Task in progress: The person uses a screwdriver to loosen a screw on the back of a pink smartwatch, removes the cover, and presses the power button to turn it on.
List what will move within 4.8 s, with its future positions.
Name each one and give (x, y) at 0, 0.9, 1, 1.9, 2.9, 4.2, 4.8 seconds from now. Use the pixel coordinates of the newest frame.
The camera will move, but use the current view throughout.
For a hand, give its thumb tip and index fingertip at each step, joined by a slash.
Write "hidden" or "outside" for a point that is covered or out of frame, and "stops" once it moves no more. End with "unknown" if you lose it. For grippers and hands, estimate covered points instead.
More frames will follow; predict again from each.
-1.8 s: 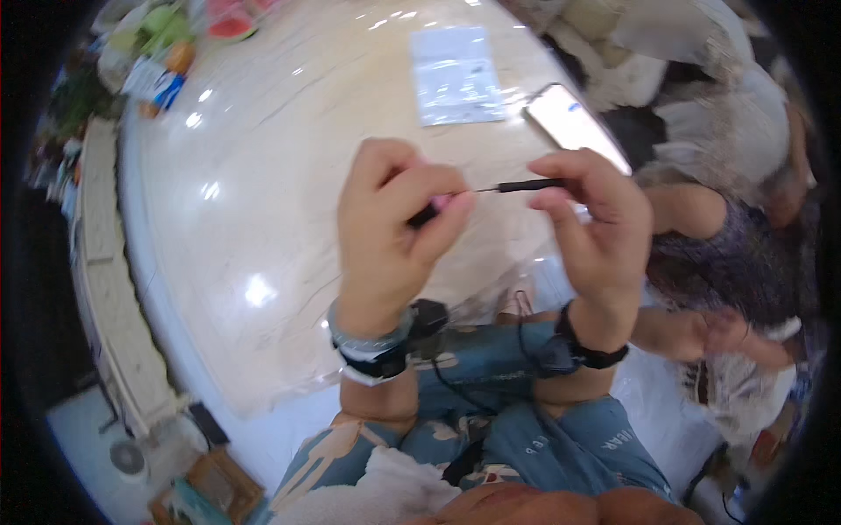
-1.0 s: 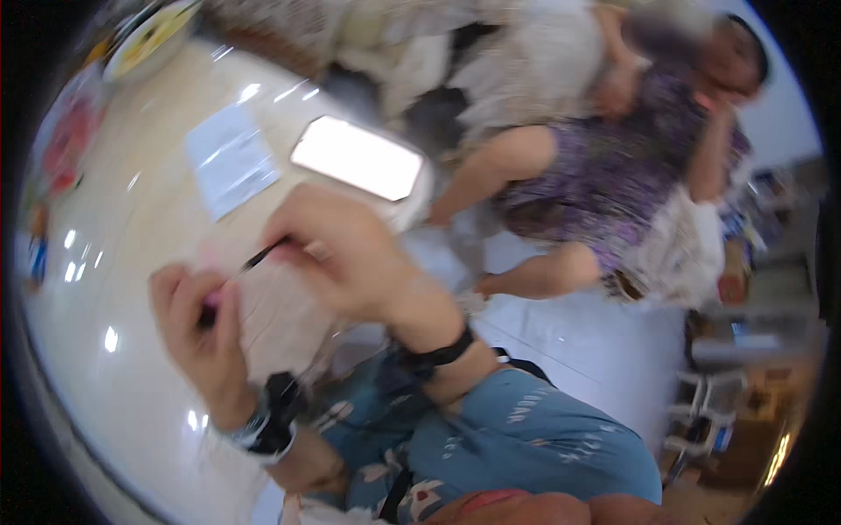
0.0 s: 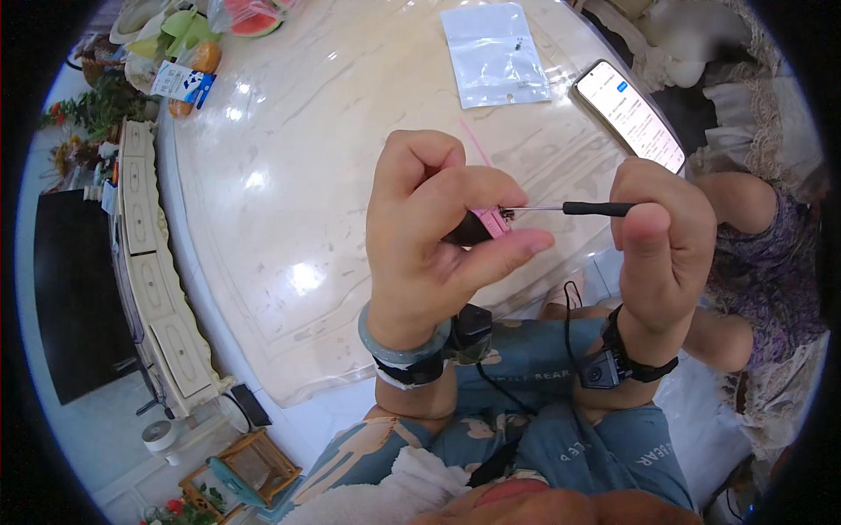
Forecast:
pink smartwatch: (478, 226) (487, 185) (483, 186) (421, 193) (418, 211) (461, 236) (381, 206)
small black screwdriver: (582, 209) hidden hidden hidden (521, 166) stops
left hand: (520, 231)/(505, 198) (460, 195)/(479, 163) (452, 195)/(484, 163) (436, 195)/(420, 153) (481, 222)/(379, 188) (494, 244)/(432, 206) (434, 215)/(341, 171)
right hand: (619, 204)/(625, 229) (534, 146)/(510, 113) (529, 149)/(496, 113) (523, 164)/(488, 114) (566, 129)/(550, 104) (495, 284)/(478, 267) (588, 166)/(585, 147)

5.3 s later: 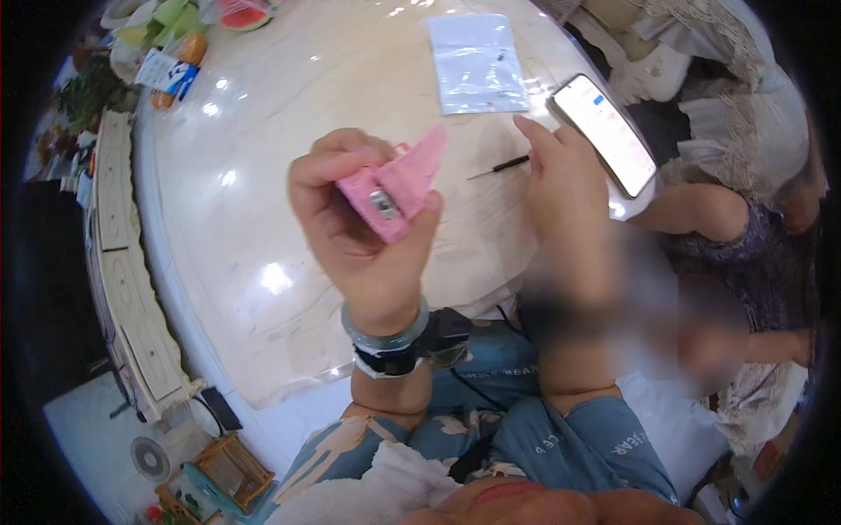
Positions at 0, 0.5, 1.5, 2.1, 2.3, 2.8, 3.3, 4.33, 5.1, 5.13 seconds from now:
pink smartwatch: (388, 194) (451, 212) (435, 227) (361, 186) (286, 211) (203, 330) (250, 358) (374, 331) (349, 258) (345, 252)
left hand: (437, 201)/(356, 154) (501, 229)/(433, 173) (488, 265)/(407, 191) (405, 209)/(322, 137) (336, 219)/(235, 184) (252, 335)/(154, 311) (278, 356)/(226, 345) (405, 337)/(373, 318) (393, 269)/(326, 231) (392, 263)/(325, 223)
right hand: (544, 158)/(530, 127) (471, 242)/(489, 209) (447, 266)/(460, 250) (570, 184)/(558, 160) (469, 219)/(463, 207) (424, 507)/(406, 491) outside (478, 392)/(478, 369) (547, 205)/(539, 191) (550, 198)/(542, 182)

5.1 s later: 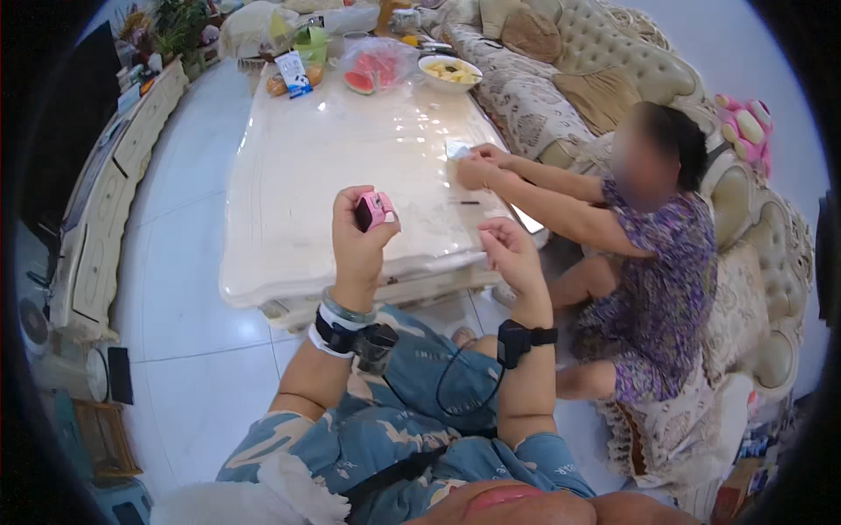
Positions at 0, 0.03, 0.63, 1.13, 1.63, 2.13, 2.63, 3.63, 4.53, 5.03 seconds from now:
pink smartwatch: (373, 211) (373, 207) (383, 180) (386, 193) (398, 194) (402, 192) (403, 197) (408, 201) stops
left hand: (393, 226)/(369, 192) (394, 222)/(371, 188) (402, 186)/(379, 162) (403, 197)/(378, 175) (416, 200)/(391, 180) (418, 200)/(394, 179) (422, 205)/(401, 184) (426, 207)/(403, 184) stops
right hand: (476, 238)/(473, 232) (478, 233)/(475, 227) (474, 222)/(462, 208) (453, 229)/(458, 222) (441, 233)/(447, 228) (440, 232)/(447, 230) (444, 235)/(450, 234) stops

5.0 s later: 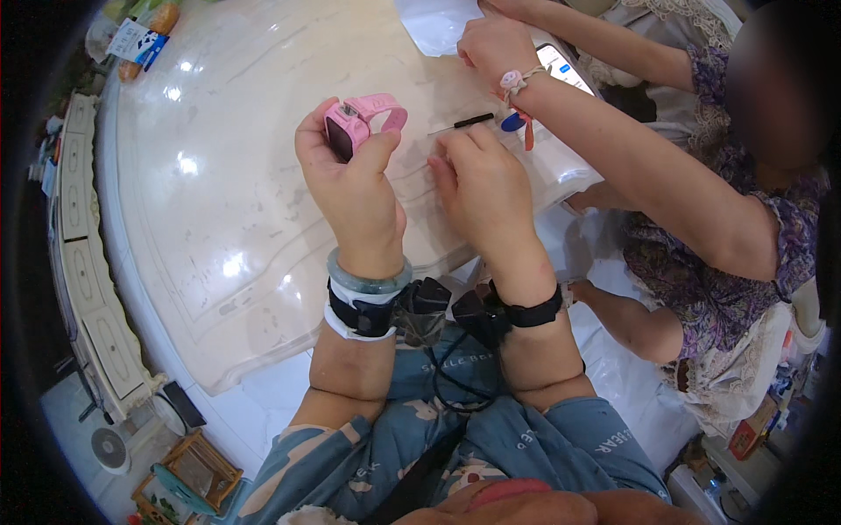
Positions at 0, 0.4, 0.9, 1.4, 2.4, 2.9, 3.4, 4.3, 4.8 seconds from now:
pink smartwatch: (350, 127) (353, 126) (358, 128) (349, 125) (379, 127) (414, 144) (390, 123) (395, 112) (381, 116)
left hand: (387, 130)/(335, 102) (391, 129)/(339, 101) (396, 133)/(345, 103) (393, 125)/(334, 100) (414, 130)/(356, 91) (451, 158)/(409, 98) (437, 124)/(381, 88) (435, 121)/(394, 83) (421, 120)/(381, 82)
right hand: (438, 165)/(447, 155) (455, 150)/(460, 144) (449, 153)/(455, 143) (481, 151)/(485, 142) (499, 100)/(501, 99) (495, 120)/(510, 72) (459, 116)/(474, 62) (460, 124)/(457, 94) (445, 125)/(435, 96)

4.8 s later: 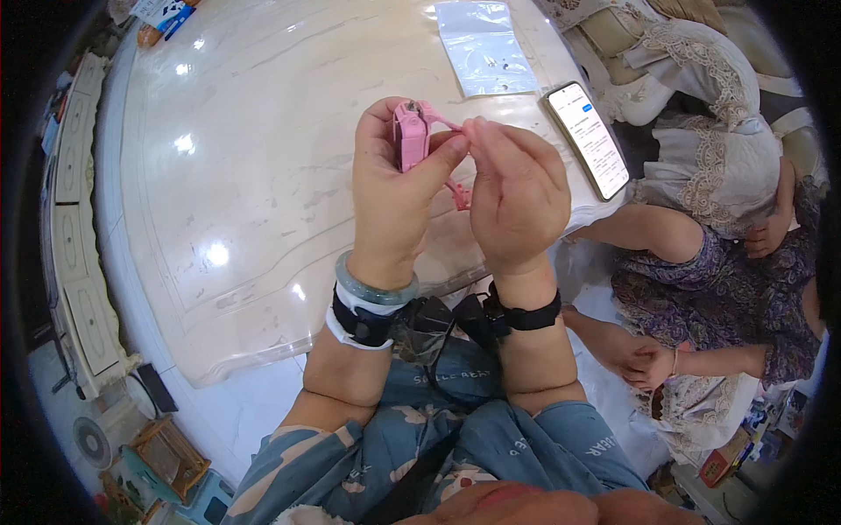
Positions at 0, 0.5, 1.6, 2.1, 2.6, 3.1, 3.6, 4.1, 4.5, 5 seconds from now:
pink smartwatch: (413, 134) (413, 133) (417, 134) (424, 134) (425, 135) (422, 135) (476, 180) (490, 199) stops
left hand: (450, 144)/(416, 100) (456, 139)/(415, 106) (461, 146)/(423, 103) (473, 145)/(428, 103) (471, 143)/(432, 101) (471, 142)/(422, 99) (485, 185)/(487, 143) (513, 209)/(514, 166) (512, 202)/(511, 157) (507, 202)/(516, 160)
right hand: (473, 153)/(473, 126) (481, 145)/(491, 127) (485, 153)/(487, 116) (494, 152)/(501, 121) (498, 153)/(500, 148) (491, 149)/(498, 144) (528, 176)/(545, 169) (533, 203)/(551, 188) (533, 188)/(549, 179) (535, 199)/(537, 178)

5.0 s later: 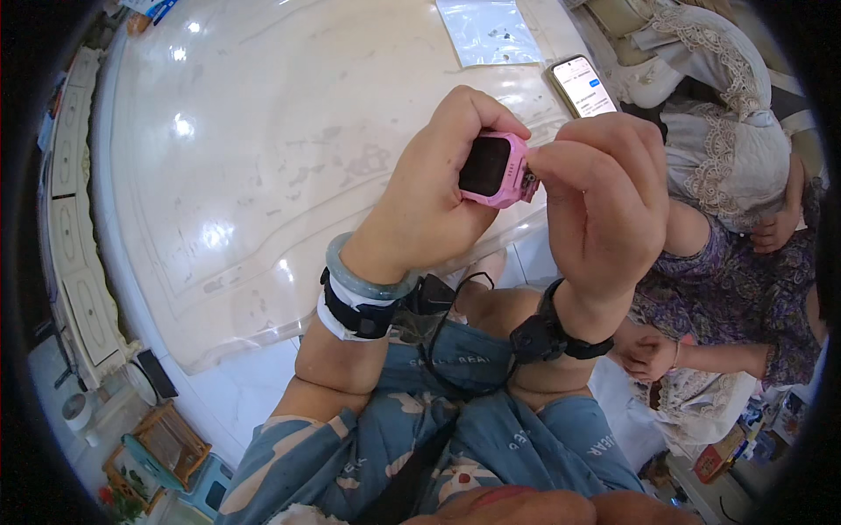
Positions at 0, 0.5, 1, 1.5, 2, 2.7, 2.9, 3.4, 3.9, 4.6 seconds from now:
pink smartwatch: (495, 169) (483, 147) (420, 113) (351, 98) (218, 131) (221, 127) (219, 123) (225, 108) (224, 128) (455, 168)
left hand: (511, 179)/(521, 133) (490, 162)/(490, 117) (410, 120)/(406, 89) (350, 115)/(340, 76) (269, 105)/(208, 111) (260, 102)/(228, 106) (245, 97)/(243, 101) (281, 81)/(221, 84) (280, 101)/(223, 102) (484, 176)/(482, 136)
right hand: (542, 176)/(544, 153) (564, 122)/(560, 102) (450, 132)/(432, 89) (473, 136)/(452, 101) (450, 244)/(453, 233) (404, 271)/(403, 255) (390, 261)/(391, 250) (405, 218)/(410, 212) (420, 227)/(420, 216) (501, 165)/(509, 159)

